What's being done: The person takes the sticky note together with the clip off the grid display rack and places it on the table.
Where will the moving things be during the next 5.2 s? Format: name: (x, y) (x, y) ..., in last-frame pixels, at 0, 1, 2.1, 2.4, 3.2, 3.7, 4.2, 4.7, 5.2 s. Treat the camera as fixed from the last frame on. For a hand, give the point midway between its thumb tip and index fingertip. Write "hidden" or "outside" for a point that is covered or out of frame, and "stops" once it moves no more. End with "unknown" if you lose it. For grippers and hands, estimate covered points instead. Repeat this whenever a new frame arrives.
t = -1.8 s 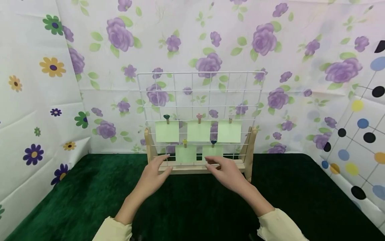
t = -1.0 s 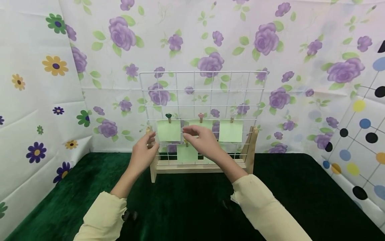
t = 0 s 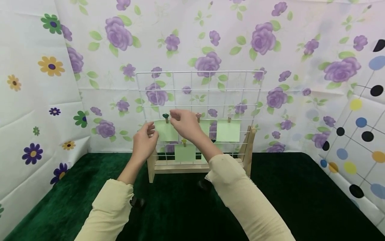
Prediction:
light green sticky note: (167, 131) (167, 131) (167, 131) (167, 131) (167, 138) (170, 152) (172, 167) (165, 181) (150, 189)
green heart wooden clip: (166, 118) (165, 117) (165, 117) (166, 117) (164, 116) (183, 133) (189, 147) (199, 162) (219, 169)
left hand: (153, 126) (154, 126) (155, 124) (156, 124) (154, 130) (159, 141) (161, 156) (155, 169) (143, 176)
right hand: (168, 115) (161, 115) (162, 115) (163, 114) (162, 114) (178, 131) (186, 145) (194, 159) (213, 164)

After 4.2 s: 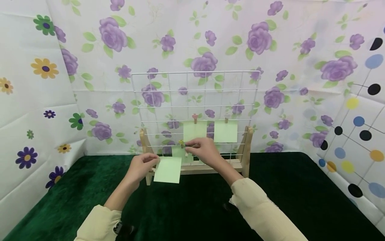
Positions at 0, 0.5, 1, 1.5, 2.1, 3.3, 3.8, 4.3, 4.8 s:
light green sticky note: (168, 169) (160, 183) (144, 191) (128, 194) (127, 196) (123, 198) (117, 203) stops
green heart wooden clip: (185, 149) (196, 163) (216, 170) (240, 177) (257, 182) stops
left hand: (158, 157) (152, 171) (139, 178) (125, 181) (120, 184) (116, 186) (118, 178) (134, 168) (150, 159)
right hand: (183, 146) (191, 160) (210, 166) (235, 172) (250, 175) (253, 176) (257, 166) (249, 154) (237, 146)

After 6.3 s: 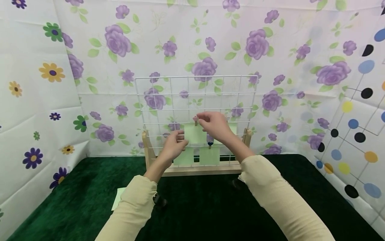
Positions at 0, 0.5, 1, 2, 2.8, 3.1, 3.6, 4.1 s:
light green sticky note: (196, 134) (196, 134) (195, 134) (195, 134) (192, 141) (190, 150) (186, 168) (179, 181)
pink heart wooden clip: (196, 120) (196, 119) (196, 120) (195, 118) (202, 125) (207, 133) (218, 149) (228, 161)
left hand: (185, 135) (186, 133) (186, 133) (186, 133) (181, 141) (180, 148) (175, 164) (168, 179)
right hand: (195, 118) (190, 116) (190, 119) (190, 117) (197, 123) (201, 131) (213, 146) (222, 158)

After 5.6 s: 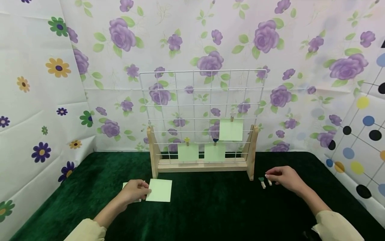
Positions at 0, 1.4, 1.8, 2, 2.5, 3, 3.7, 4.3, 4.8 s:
left hand: (149, 187) (148, 185) (158, 177) (167, 171) (196, 152) (206, 133) (217, 127) stops
right hand: (261, 173) (261, 171) (256, 160) (253, 153) (242, 129) (234, 114) (228, 111) (226, 115) (226, 116)

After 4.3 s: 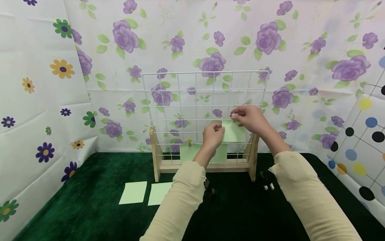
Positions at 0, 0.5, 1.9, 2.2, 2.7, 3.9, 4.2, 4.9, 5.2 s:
light green sticky note: (233, 132) (234, 132) (229, 157) (220, 167) (200, 176) (186, 188) stops
white heart wooden clip: (233, 117) (234, 118) (241, 129) (243, 140) (249, 154) (276, 179) (277, 182) stops
left hand: (220, 126) (220, 127) (217, 150) (208, 157) (189, 167) (173, 179) (172, 180) (169, 177) (168, 176)
right hand: (228, 116) (228, 117) (236, 127) (238, 137) (244, 150) (270, 174) stops

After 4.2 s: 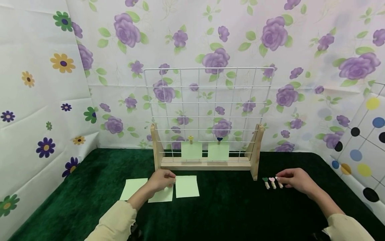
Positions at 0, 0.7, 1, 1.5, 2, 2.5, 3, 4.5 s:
left hand: (174, 177) (170, 175) (169, 173) (171, 165) (175, 156) (177, 153) (181, 153) (181, 147)
right hand: (272, 176) (272, 175) (272, 174) (264, 163) (233, 159) (209, 147) (195, 138) (186, 139)

